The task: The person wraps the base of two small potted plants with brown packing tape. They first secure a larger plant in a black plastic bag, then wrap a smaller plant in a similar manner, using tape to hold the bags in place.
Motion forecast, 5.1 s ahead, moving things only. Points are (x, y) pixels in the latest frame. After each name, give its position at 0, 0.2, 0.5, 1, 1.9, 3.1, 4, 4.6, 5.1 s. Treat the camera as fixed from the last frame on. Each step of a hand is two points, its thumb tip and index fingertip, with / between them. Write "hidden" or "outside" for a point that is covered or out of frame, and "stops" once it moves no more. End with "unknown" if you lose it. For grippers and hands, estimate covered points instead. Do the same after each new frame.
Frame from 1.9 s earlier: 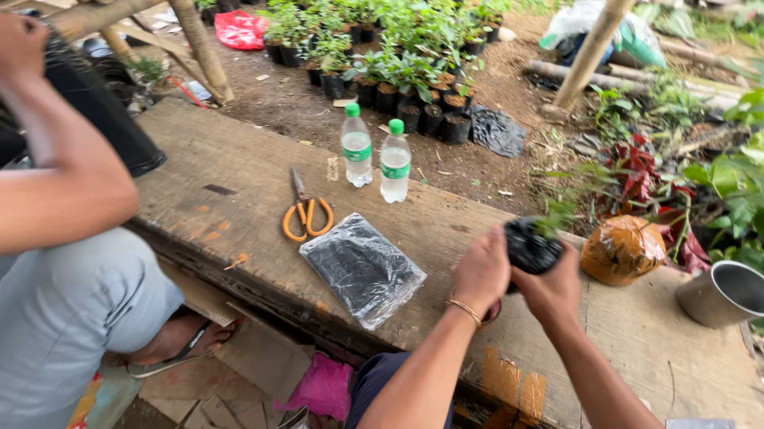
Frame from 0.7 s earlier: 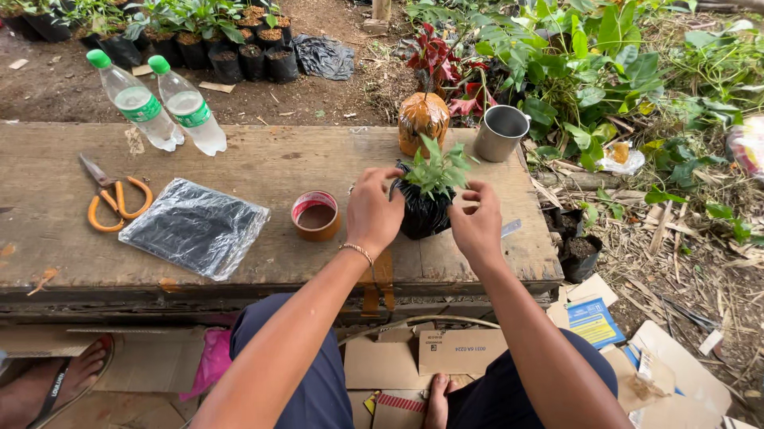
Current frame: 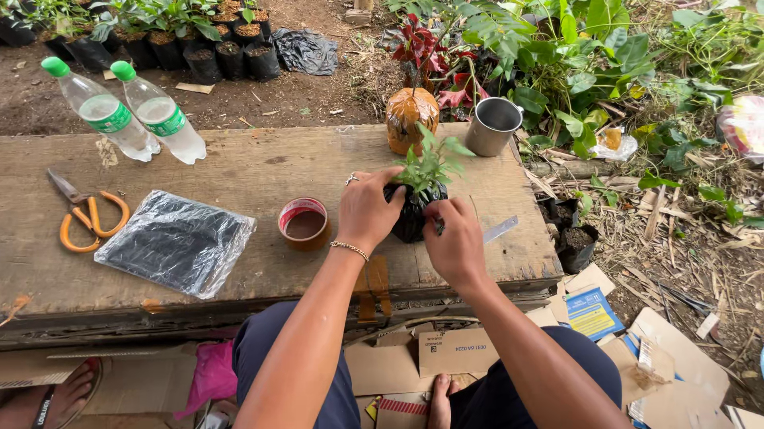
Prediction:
small green plant in black plastic bag: (418, 203) (416, 201) (413, 196) (413, 197) (417, 187) (418, 187) (417, 193) (407, 187) (405, 183)
left hand: (401, 192)/(399, 170) (401, 190)/(394, 173) (398, 191)/(396, 183) (403, 198)/(399, 193) (402, 196)/(411, 190) (392, 202)/(404, 182) (379, 190)/(381, 180) (391, 196)/(380, 152) (388, 184)/(382, 171)
right hand: (431, 223)/(430, 211) (422, 228)/(421, 208) (434, 208)/(428, 192) (427, 203)/(429, 194) (429, 198)/(423, 182) (430, 201)/(423, 187) (466, 185)/(464, 198) (427, 205)/(452, 189) (418, 193)/(419, 183)

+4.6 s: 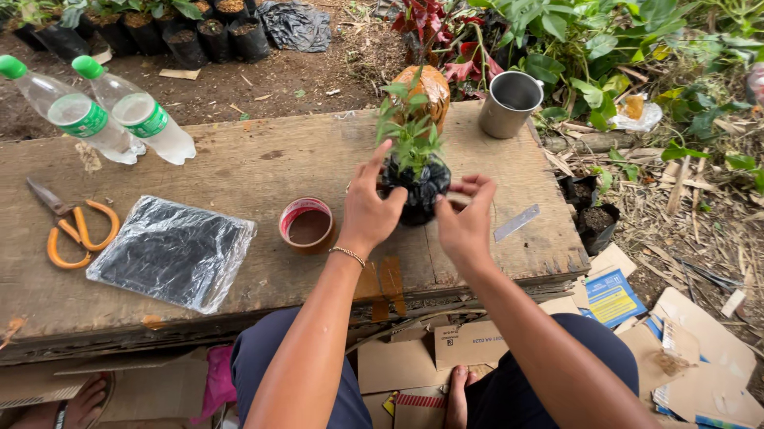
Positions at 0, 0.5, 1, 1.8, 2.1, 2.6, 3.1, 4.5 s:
left hand: (399, 190)/(384, 141) (397, 177)/(389, 163) (407, 184)/(401, 166) (410, 190)/(407, 175) (407, 191)/(412, 168) (406, 187)/(430, 137) (409, 187)/(424, 133) (410, 177)/(404, 167)
right hand: (439, 196)/(466, 177) (430, 185)/(431, 174) (436, 183)/(427, 169) (437, 186)/(425, 164) (435, 189)/(424, 172) (439, 188)/(427, 169) (439, 193)/(423, 171) (430, 174)/(430, 166)

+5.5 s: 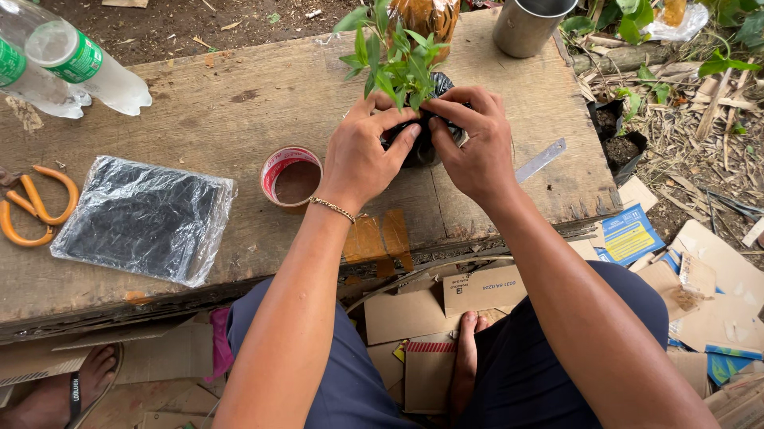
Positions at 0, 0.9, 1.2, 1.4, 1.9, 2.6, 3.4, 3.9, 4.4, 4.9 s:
small green plant in black plastic bag: (414, 116) (421, 115) (424, 115) (419, 112) (417, 129) (412, 138) (415, 139) (413, 129) stops
roll of brown packing tape: (292, 179) (292, 179) (292, 179) (292, 179) (292, 179) (292, 179) (292, 179) (292, 180) (291, 182) (342, 197)
left hand: (416, 132)/(415, 115) (415, 105)/(397, 92) (416, 105)/(400, 81) (412, 99)/(401, 91) (400, 101)/(395, 94) (404, 125)/(399, 99) (410, 166)/(380, 103) (313, 181)/(316, 142) (304, 202)/(305, 174) (355, 207)/(327, 157)
right hand: (435, 125)/(429, 105) (439, 110)/(444, 107) (441, 105)/(447, 97) (441, 108)/(438, 94) (438, 137)/(438, 125) (435, 144)/(420, 140) (421, 183)/(441, 130) (398, 206)/(393, 195) (332, 200)/(339, 192) (385, 195)/(393, 188)

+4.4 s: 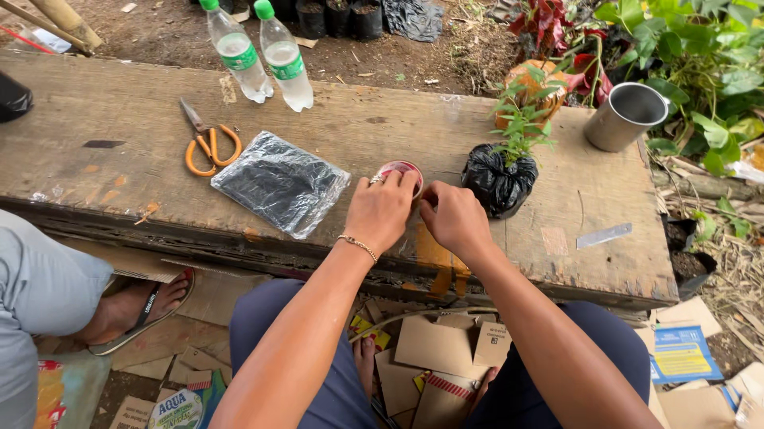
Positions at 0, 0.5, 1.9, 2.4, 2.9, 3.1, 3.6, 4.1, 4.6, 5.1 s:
roll of brown packing tape: (399, 182) (441, 199) (525, 211) (526, 214) (532, 227) (549, 240) (553, 229) (553, 255) (495, 242) (482, 329)
left hand: (401, 201)/(410, 180) (449, 209)/(441, 167) (519, 234)/(506, 190) (514, 225)/(499, 205) (497, 214)/(496, 218) (505, 222)/(500, 225) (516, 228)/(504, 211) (511, 235)/(510, 225) (476, 205)/(474, 204) (490, 290)/(481, 281)
right hand: (423, 206)/(429, 202) (477, 205)/(483, 203) (547, 253)/(543, 226) (545, 253)/(542, 226) (559, 248)/(559, 228) (564, 247)/(563, 234) (566, 256)/(567, 237) (565, 285)/(555, 252) (582, 232)/(568, 194) (488, 219)/(538, 147)

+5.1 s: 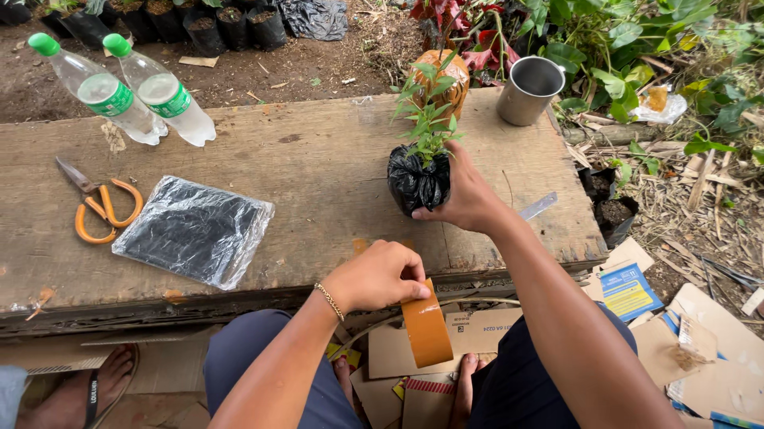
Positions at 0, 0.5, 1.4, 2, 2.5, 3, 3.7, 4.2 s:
small green plant in black plastic bag: (421, 173) (426, 180) (423, 212) (422, 210) (420, 205) stops
roll of brown packing tape: (427, 331) (415, 346) (406, 319) (401, 309) (408, 301) (436, 280) (467, 245) (502, 246)
left hand: (425, 291)/(417, 283) (415, 311)/(405, 299) (396, 281)/(386, 277) (393, 275)/(384, 268) (394, 258)/(387, 259) (407, 235)/(406, 234) (409, 227)/(406, 233) (396, 225)/(397, 231)
right hand: (414, 218)/(446, 137) (419, 218)/(453, 134) (421, 271)/(462, 165) (417, 235)/(433, 181) (412, 255)/(430, 173) (498, 260)/(477, 215) (478, 210)/(493, 242) (488, 230)/(509, 239)

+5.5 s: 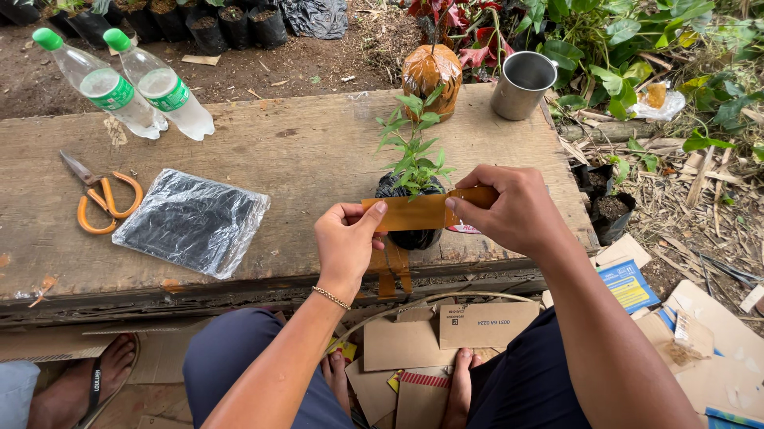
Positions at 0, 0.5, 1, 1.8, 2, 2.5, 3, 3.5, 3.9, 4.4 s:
small green plant in black plastic bag: (411, 193) (411, 193) (411, 193) (410, 190) (415, 192) (413, 183) (422, 184) (423, 183) (419, 187) (405, 184)
roll of brown packing tape: (473, 211) (466, 206) (464, 206) (465, 203) (466, 207) (453, 225) (407, 240) (413, 246) (411, 262) (411, 262)
left hand: (382, 205)/(373, 213) (384, 197)/(371, 211) (387, 191)/(373, 210) (378, 198)/(383, 222) (345, 184)/(343, 189) (387, 178)/(383, 160) (408, 181)/(413, 153) (422, 200)/(408, 151) (419, 201)/(405, 144) (402, 226)/(370, 217)
right hand: (454, 203)/(460, 191) (446, 203)/(456, 190) (445, 201)/(455, 190) (448, 197)/(460, 188) (448, 197)/(460, 187) (447, 196)/(455, 199) (414, 222)/(402, 237) (413, 216)/(403, 234) (415, 230)/(407, 250) (417, 243)/(417, 241)

